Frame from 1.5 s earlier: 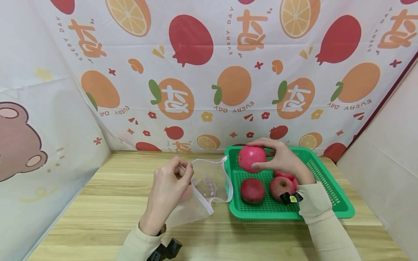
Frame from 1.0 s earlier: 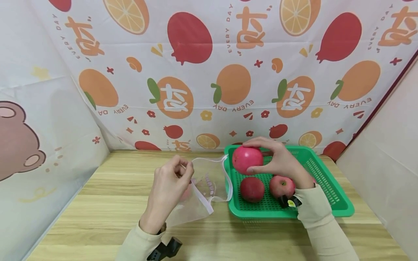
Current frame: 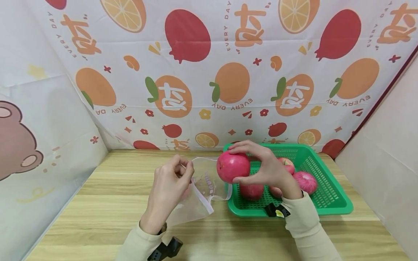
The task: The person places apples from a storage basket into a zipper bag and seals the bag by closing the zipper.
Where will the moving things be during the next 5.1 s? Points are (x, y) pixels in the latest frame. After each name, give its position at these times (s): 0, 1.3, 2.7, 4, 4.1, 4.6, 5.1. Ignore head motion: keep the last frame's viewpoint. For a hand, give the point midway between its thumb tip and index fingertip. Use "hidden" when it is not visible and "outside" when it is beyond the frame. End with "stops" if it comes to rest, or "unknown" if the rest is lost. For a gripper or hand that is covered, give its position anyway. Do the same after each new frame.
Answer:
translucent mesh zipper bag: (197, 191) (193, 195) (188, 196) stops
red apple: (233, 167) (219, 178) (206, 188) (192, 202) stops
right hand: (222, 168) (203, 181) (189, 188) (226, 160) (228, 159) (230, 165) (231, 178)

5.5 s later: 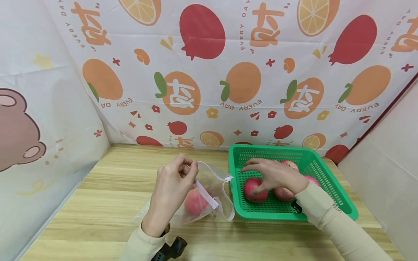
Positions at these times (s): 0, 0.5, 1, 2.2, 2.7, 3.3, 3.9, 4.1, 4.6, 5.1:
red apple: (256, 189) (256, 189) (255, 190) (254, 173) (257, 166) (256, 159) (252, 155) (252, 153) (255, 152) (256, 150)
left hand: (184, 167) (185, 168) (184, 168) (187, 168) (188, 168) (189, 169) (189, 169) (191, 170) (192, 174) (189, 165)
right hand: (235, 184) (235, 188) (236, 192) (237, 174) (239, 167) (240, 160) (237, 155) (238, 154) (242, 152) (243, 151)

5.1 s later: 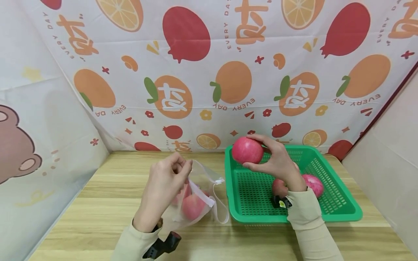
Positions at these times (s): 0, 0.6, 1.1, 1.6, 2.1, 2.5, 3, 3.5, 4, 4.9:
translucent mesh zipper bag: (193, 199) (194, 196) (197, 199) (198, 201) (197, 199) (193, 201) (188, 202) (184, 203) (185, 201) (186, 199)
red apple: (248, 151) (246, 151) (241, 155) (236, 165) (231, 171) (227, 174) (223, 178) (217, 182) (212, 183) (197, 205)
left hand: (178, 169) (181, 166) (186, 172) (186, 173) (186, 171) (185, 172) (184, 171) (182, 171) (184, 170) (179, 171)
right hand: (236, 152) (236, 152) (230, 158) (224, 166) (218, 173) (214, 176) (206, 182) (200, 187) (195, 186) (203, 182)

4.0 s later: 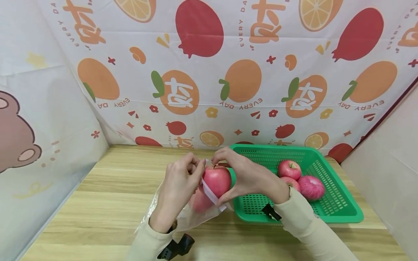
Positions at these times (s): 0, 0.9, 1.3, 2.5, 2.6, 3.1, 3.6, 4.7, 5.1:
red apple: (217, 181) (202, 203) stops
left hand: (193, 168) (188, 169) (187, 171) (186, 180) (185, 180) (185, 183) (187, 186) (184, 182) (180, 184)
right hand: (204, 185) (211, 181) (224, 173) (256, 152) (258, 152) (263, 151) (270, 157) (271, 170) (267, 167)

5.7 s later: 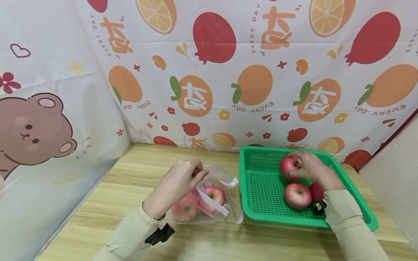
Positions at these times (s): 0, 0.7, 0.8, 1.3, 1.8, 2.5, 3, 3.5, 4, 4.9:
red apple: (291, 167) (286, 155) (285, 155) (279, 152) (274, 153) (257, 167) (244, 178) (234, 186) (228, 189) (224, 191)
left hand: (193, 177) (194, 176) (195, 176) (195, 174) (196, 175) (197, 175) (198, 175) (199, 175) stops
right hand: (276, 165) (272, 154) (271, 154) (267, 153) (262, 157) (247, 173) (235, 186) (224, 193) (217, 196) (214, 198)

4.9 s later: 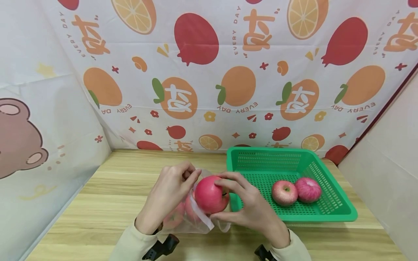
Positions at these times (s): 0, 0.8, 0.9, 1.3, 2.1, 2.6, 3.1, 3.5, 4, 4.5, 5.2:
red apple: (212, 194) (197, 222) stops
left hand: (188, 177) (190, 173) (189, 172) (183, 170) (182, 169) (182, 169) (182, 171) stops
right hand: (202, 202) (198, 203) (199, 202) (217, 187) (257, 160) (265, 155) (271, 150) (271, 150) (266, 157) (266, 174) (273, 184)

